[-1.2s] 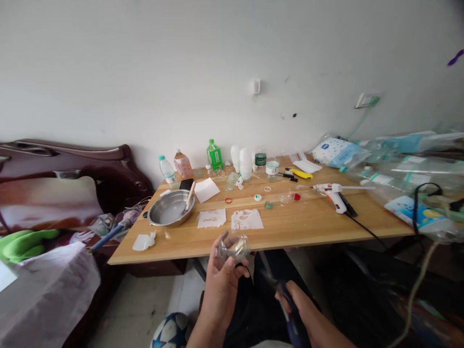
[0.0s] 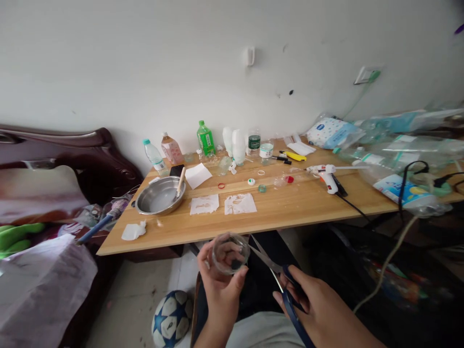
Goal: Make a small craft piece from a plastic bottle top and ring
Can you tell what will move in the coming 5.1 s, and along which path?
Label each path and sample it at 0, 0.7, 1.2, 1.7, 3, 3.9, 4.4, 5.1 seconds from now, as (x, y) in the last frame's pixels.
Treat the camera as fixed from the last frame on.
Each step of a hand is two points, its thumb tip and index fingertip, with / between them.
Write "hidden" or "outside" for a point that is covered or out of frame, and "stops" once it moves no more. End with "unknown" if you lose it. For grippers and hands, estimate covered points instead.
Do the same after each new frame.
blue-handled scissors: (280, 275) (283, 272) (286, 272) (289, 270) (303, 274) (291, 280) stops
clear cut plastic bottle dome: (230, 253) (234, 254) (240, 256) (247, 263) (245, 263) (258, 273) (251, 272) (256, 276)
left hand: (242, 267)/(214, 245) (242, 267)/(225, 243) (249, 273)/(227, 243) (252, 287)/(236, 246) (244, 283)/(236, 243) (265, 296)/(251, 254) (256, 288)/(243, 254) (253, 296)/(249, 262)
right hand: (276, 290)/(281, 291) (281, 285)/(284, 286) (286, 288)/(289, 289) (289, 285)/(292, 286) (302, 287)/(305, 287) (290, 296)/(293, 297) (288, 294)/(295, 306) (296, 309)/(294, 296)

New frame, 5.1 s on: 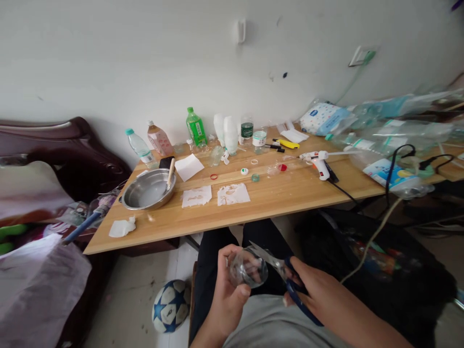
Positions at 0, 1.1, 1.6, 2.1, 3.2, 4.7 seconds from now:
blue-handled scissors: (283, 269) (285, 277) (289, 281) (288, 280) stops
clear cut plastic bottle dome: (249, 268) (255, 279) (258, 282) (259, 287) (250, 272) (253, 274)
left hand: (245, 289)/(242, 254) (241, 273)/(252, 269) (247, 268)/(263, 276) (244, 267)/(265, 281) (241, 274)/(252, 260) (238, 277)/(247, 260)
right hand: (289, 293)/(286, 281) (291, 296)/(290, 289) (292, 300)/(297, 291) (299, 302)/(295, 294) (284, 292)/(291, 291) (292, 294)/(298, 291)

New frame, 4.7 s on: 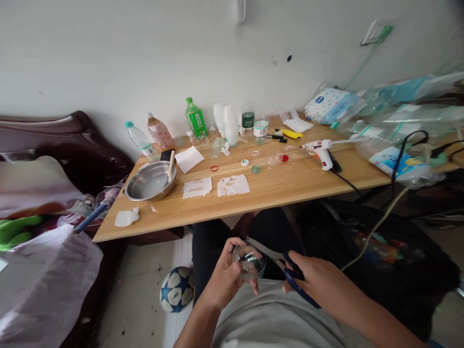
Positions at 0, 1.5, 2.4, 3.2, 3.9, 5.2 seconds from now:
blue-handled scissors: (283, 264) (265, 274) (263, 277) (267, 276) (264, 279) (268, 282)
clear cut plastic bottle dome: (249, 261) (233, 245) (235, 246) (236, 245) (234, 245) (239, 250)
left hand: (234, 263)/(244, 248) (235, 252)/(226, 228) (233, 247)/(231, 231) (234, 246)/(227, 230) (230, 247)/(223, 231) (242, 259)/(232, 237)
right hand: (288, 280)/(294, 277) (261, 290)/(267, 286) (258, 288)/(270, 293) (265, 290)/(272, 288) (263, 298)/(270, 293) (270, 300)/(273, 294)

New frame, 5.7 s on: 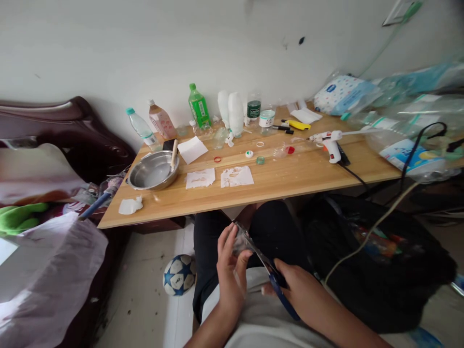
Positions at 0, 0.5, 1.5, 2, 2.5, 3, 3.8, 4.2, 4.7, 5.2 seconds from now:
blue-handled scissors: (270, 271) (269, 269) (268, 271) (270, 272) (276, 258) (271, 267) (269, 272) (301, 264) (273, 270) (286, 248)
clear cut plastic bottle dome: (241, 239) (240, 238) (242, 243) (244, 244) (241, 237) (236, 232) (239, 237) (238, 236) (236, 241) (231, 240)
left hand: (248, 250)/(237, 228) (238, 238)/(236, 225) (244, 245)/(236, 230) (250, 247)/(241, 233) (249, 246)/(237, 227) (234, 241)/(229, 223) (247, 242)/(236, 224) (248, 242)/(234, 226) (246, 243)/(248, 230) (241, 242)/(235, 229)
right hand: (267, 286)/(272, 281) (268, 282)/(272, 278) (270, 287)/(271, 280) (271, 288)/(274, 280) (268, 273)/(273, 276) (272, 294)/(269, 276) (265, 280)/(275, 284) (277, 270)/(281, 275) (257, 278)/(254, 269) (274, 249)/(274, 247)

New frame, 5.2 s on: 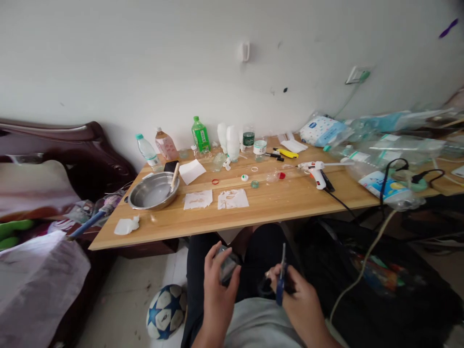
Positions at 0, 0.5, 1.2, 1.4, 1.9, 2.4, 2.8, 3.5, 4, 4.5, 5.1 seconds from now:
blue-handled scissors: (281, 274) (327, 238) (302, 194) (301, 195) (304, 199) stops
clear cut plastic bottle dome: (227, 264) (215, 258) (200, 253) (199, 249) (239, 266) (217, 247) (220, 246) (235, 257) (243, 260) (248, 259) (252, 261)
bottle top with green neck: (254, 184) (254, 184) (254, 184) (254, 184) (254, 184) (254, 184) (255, 183) (241, 254) (247, 255) stops
left hand: (237, 266)/(232, 252) (212, 252)/(210, 246) (192, 253)/(195, 242) (197, 251)/(190, 237) (232, 266)/(230, 246) (203, 244)/(214, 234) (203, 241)/(219, 231) (234, 268)/(230, 240) (244, 266)/(239, 237) (249, 270)/(240, 237) (250, 269)/(244, 240)
right hand: (270, 275)/(270, 273) (332, 251)/(334, 242) (308, 196)/(308, 196) (300, 203)/(298, 201) (243, 271)/(249, 238) (257, 191)/(253, 182) (250, 185)/(251, 181) (247, 259)/(234, 249) (256, 264)/(241, 254) (255, 266)/(242, 263) (254, 266)/(245, 261)

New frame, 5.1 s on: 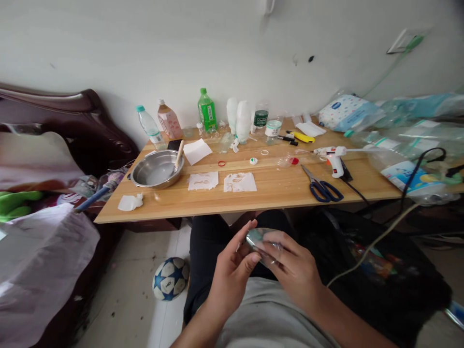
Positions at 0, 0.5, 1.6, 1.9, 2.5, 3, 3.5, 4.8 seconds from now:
clear cut plastic bottle dome: (261, 246) (262, 247) (265, 256) (261, 257) (268, 249) (268, 252) (265, 249) (268, 248)
bottle top with green neck: (260, 240) (259, 242) (261, 247) (257, 245) (256, 245) (256, 247) stops
left hand: (259, 253)/(253, 224) (247, 242)/(251, 226) (255, 250)/(253, 238) (246, 245)/(250, 235) (250, 253)/(251, 232) (248, 251)/(252, 234) (246, 252)/(251, 237) (250, 262)/(251, 244)
right hand: (262, 251)/(253, 245) (260, 254)/(253, 248) (263, 259)/(254, 255) (266, 265)/(251, 252) (267, 261)/(256, 254) (267, 262)/(256, 255) (268, 259)/(260, 264) (265, 262)/(265, 266)

